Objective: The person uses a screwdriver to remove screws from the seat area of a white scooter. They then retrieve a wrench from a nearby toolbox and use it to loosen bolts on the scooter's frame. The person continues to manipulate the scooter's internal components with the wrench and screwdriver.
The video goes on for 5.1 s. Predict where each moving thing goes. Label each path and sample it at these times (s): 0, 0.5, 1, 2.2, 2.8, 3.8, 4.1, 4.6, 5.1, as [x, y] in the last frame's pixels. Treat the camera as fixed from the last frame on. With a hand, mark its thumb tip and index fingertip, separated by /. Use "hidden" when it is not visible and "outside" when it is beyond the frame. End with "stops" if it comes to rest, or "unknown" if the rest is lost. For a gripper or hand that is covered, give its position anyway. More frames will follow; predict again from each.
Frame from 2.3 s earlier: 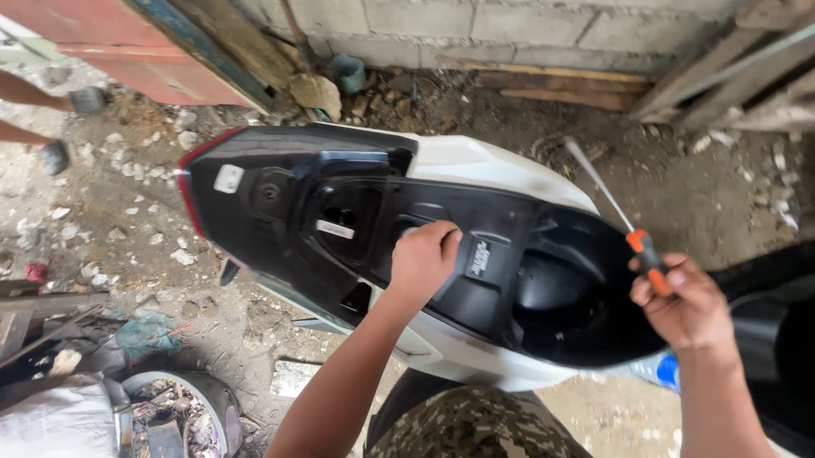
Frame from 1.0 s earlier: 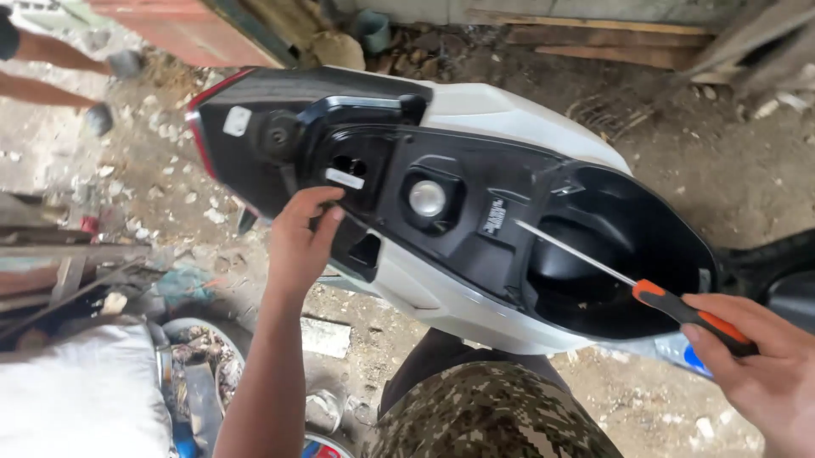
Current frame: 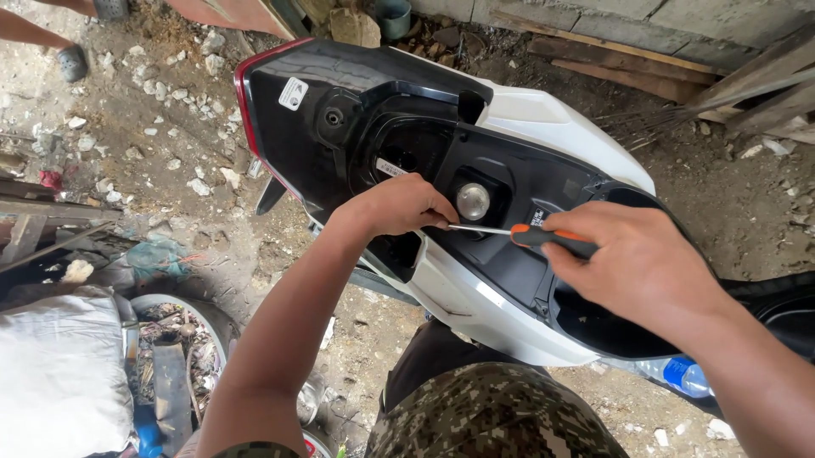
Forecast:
orange and black screwdriver: [517, 234] [482, 223] [478, 219] [484, 205] [498, 235] stops
left hand: [442, 223]/[456, 224] [431, 209]/[451, 204] [480, 233]/[478, 226] [459, 227]/[470, 223] [521, 182]/[487, 199] [527, 232]/[483, 221] stops
right hand: [551, 247]/[545, 228] [495, 231]/[530, 227] [477, 255]/[491, 200] [523, 218]/[513, 166] [540, 250]/[541, 213] [541, 256]/[562, 215] [540, 265]/[550, 229] [539, 265]/[552, 223] [537, 271]/[550, 233]

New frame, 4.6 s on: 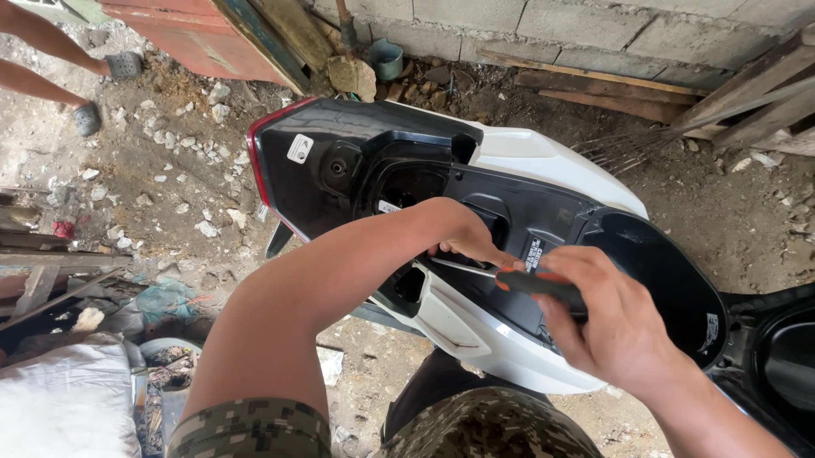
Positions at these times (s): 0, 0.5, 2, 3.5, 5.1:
orange and black screwdriver: [503, 280] [501, 277] [745, 431] [515, 276] hidden
left hand: [527, 268]/[480, 256] [524, 267]/[481, 252] [477, 254]/[475, 242] [525, 303]/[514, 279] unknown
right hand: [542, 299]/[551, 260] [541, 306]/[550, 269] outside [603, 327]/[604, 323] [617, 308]/[622, 306]

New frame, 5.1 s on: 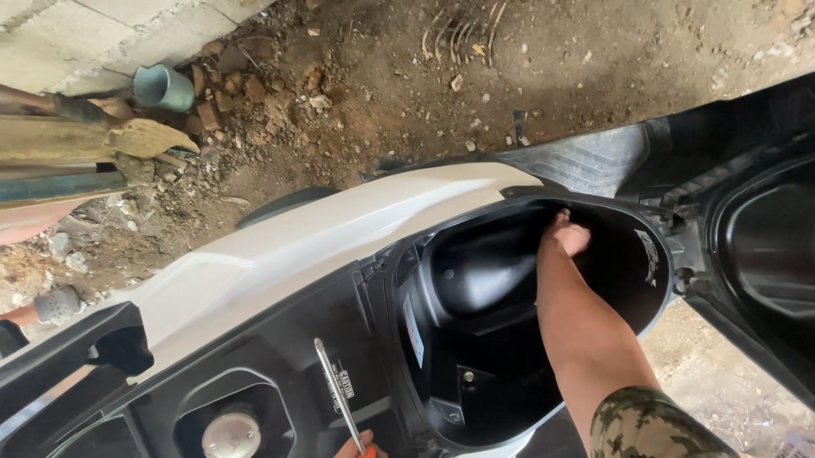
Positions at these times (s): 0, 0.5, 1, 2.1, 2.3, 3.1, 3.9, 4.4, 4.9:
orange and black screwdriver: hidden hidden [366, 442] outside outside outside outside outside outside
black plastic cover panel: [288, 394] [288, 394] [288, 394] [288, 394] [288, 394] [299, 389] outside outside outside
right hand: [562, 222]/[568, 211] [569, 239]/[579, 236] [567, 230]/[562, 249] [502, 413]/outside [487, 447]/outside [579, 457]/outside outside outside outside

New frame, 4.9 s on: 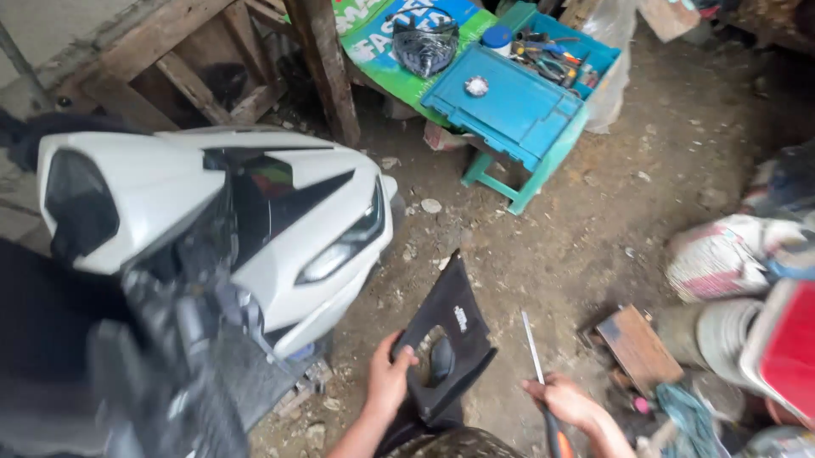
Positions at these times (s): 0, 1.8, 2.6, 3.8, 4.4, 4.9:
orange and black screwdriver: [544, 392] [478, 62] [402, 24] [500, 69] [490, 81] [490, 81]
black plastic cover panel: [452, 338] [371, 7] stops
small dark screws: hidden hidden hidden hidden [446, 122] [433, 109]
left hand: [410, 351]/[404, 336] outside/[330, 16] [393, 35]/[388, 28] [484, 65]/[482, 47] [432, 115]/[421, 115] [431, 116]/[419, 122]
right hand: [524, 385]/[546, 407] [461, 50]/[473, 52] [422, 3]/[426, 16] [585, 132]/[576, 141] [463, 124]/[458, 127] [495, 119]/[488, 121]

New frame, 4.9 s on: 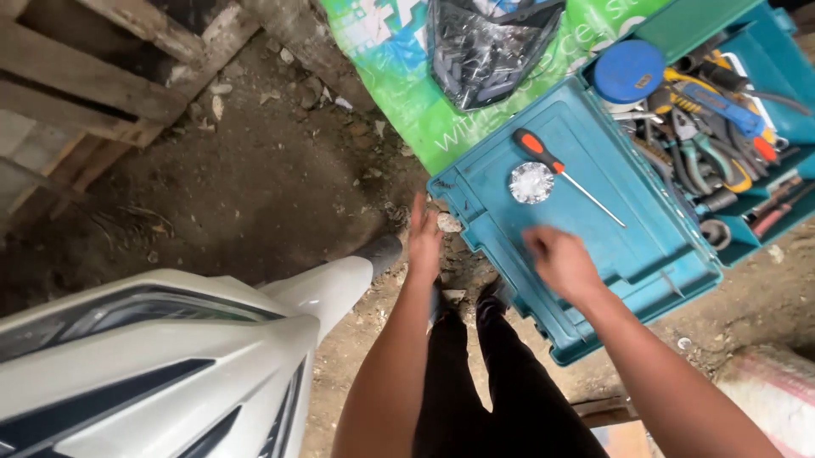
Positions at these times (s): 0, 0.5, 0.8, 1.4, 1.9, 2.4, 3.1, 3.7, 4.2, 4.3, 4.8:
black T-handle wrench: hidden hidden hidden hidden hidden hidden [795, 192] [754, 221] [646, 246] stops
left hand: [432, 213]/[417, 198] [525, 312]/[562, 330] [540, 327]/[606, 328] [598, 369]/[595, 368] [638, 365]/[628, 358] [633, 357]/[624, 356] [702, 294]/[691, 290] [772, 316]/[763, 303] [600, 303]/[600, 299] [601, 305]/[598, 300] [599, 333]/[578, 318]
right hand: [534, 252]/[524, 245] [533, 375]/[535, 318] [633, 253]/[638, 222] [785, 181]/[784, 162] [766, 160]/[784, 143] [799, 154]/[776, 144] outside/[805, 165] [777, 301]/[754, 287] [765, 253]/[743, 240] [785, 225]/[760, 212] [778, 184]/[731, 172]

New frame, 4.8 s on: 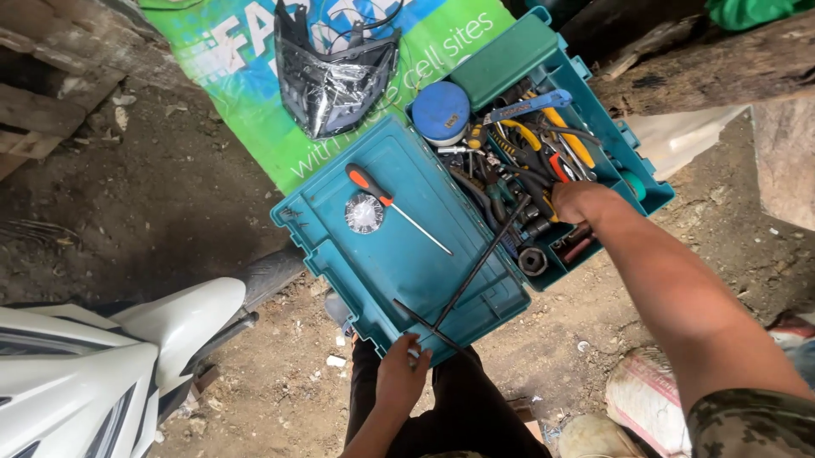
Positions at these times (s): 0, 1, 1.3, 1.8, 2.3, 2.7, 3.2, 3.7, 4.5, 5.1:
black T-handle wrench: [479, 265] [431, 263] [341, 124] [355, 137] [339, 140] stops
plastic-wrapped tail light with cable: [334, 79] [334, 79] [334, 79] [334, 79] [332, 60] outside outside stops
orange-handled pliers: [558, 167] [558, 167] [558, 167] [558, 167] [558, 167] [558, 167] [558, 167] [558, 167] [558, 167] [615, 148]
left hand: [429, 350]/[419, 335] [372, 306]/[389, 282] [305, 177]/[307, 165] [315, 167]/[320, 160] [313, 95]/[289, 106] [313, 16]/[298, 10] [348, 142]/[353, 136] [517, 280]/[522, 273] [570, 227]/[562, 201] [570, 226]/[560, 210]
right hand: [586, 212]/[560, 198] [579, 212]/[557, 195] [573, 211]/[565, 202] [579, 222]/[571, 210] [568, 229]/[573, 214] [574, 242]/[572, 219] [581, 215]/[569, 206] [598, 205]/[577, 203] [601, 229]/[577, 214] [617, 155]/[627, 159]

